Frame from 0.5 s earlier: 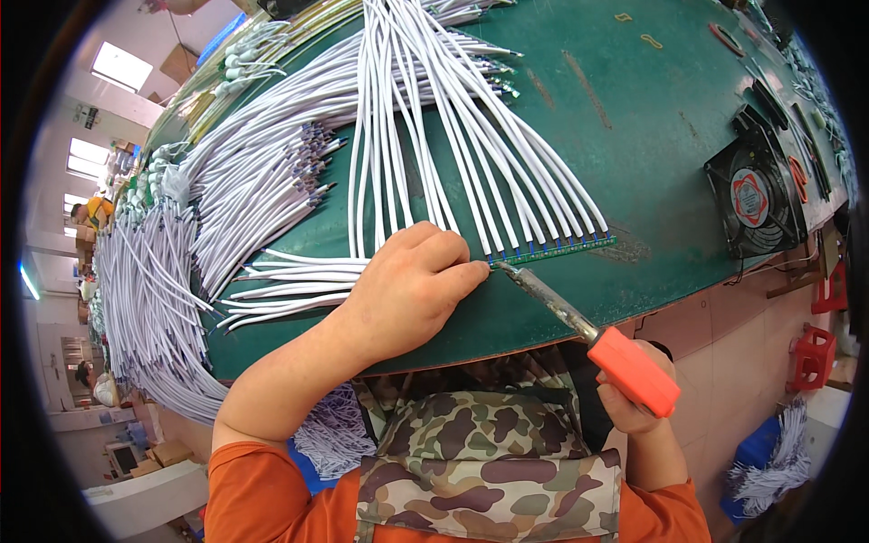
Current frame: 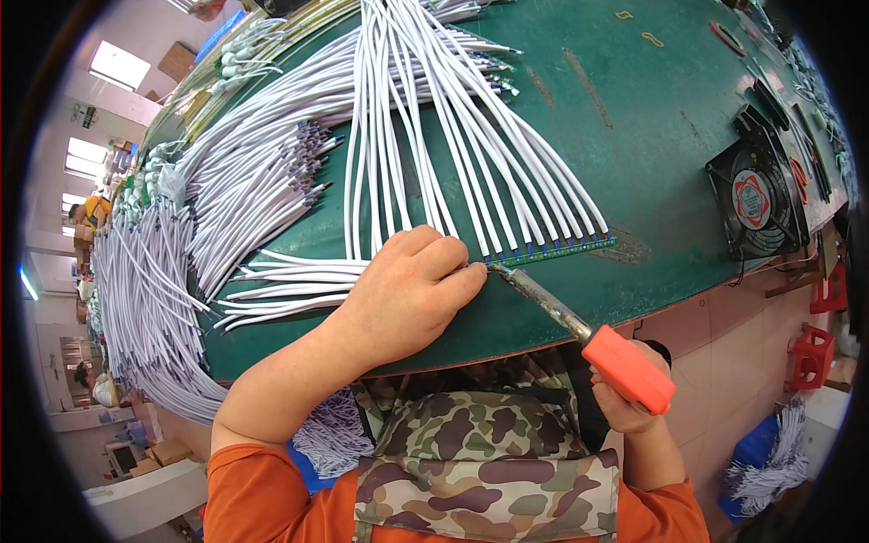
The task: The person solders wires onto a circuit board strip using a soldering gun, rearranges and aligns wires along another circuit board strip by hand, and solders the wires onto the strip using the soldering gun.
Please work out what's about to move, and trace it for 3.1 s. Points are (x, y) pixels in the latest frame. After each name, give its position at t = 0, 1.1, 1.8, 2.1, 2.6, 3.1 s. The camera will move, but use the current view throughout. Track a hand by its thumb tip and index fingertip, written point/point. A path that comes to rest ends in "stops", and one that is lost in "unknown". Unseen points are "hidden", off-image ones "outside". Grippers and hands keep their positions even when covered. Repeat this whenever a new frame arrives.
orange soldering gun: (606, 350) (601, 353) (614, 348) (626, 339) (618, 334) (617, 338)
left hand: (457, 285)/(478, 271) (455, 290)/(478, 275) (453, 289)/(473, 272) (406, 235)/(425, 210) (285, 162)/(279, 156) (368, 206)/(393, 178)
right hand: (591, 385)/(603, 351) (592, 381)/(598, 372) (603, 377)/(609, 363) (608, 378)/(614, 369) (603, 372)/(611, 360) (598, 383)/(612, 352)

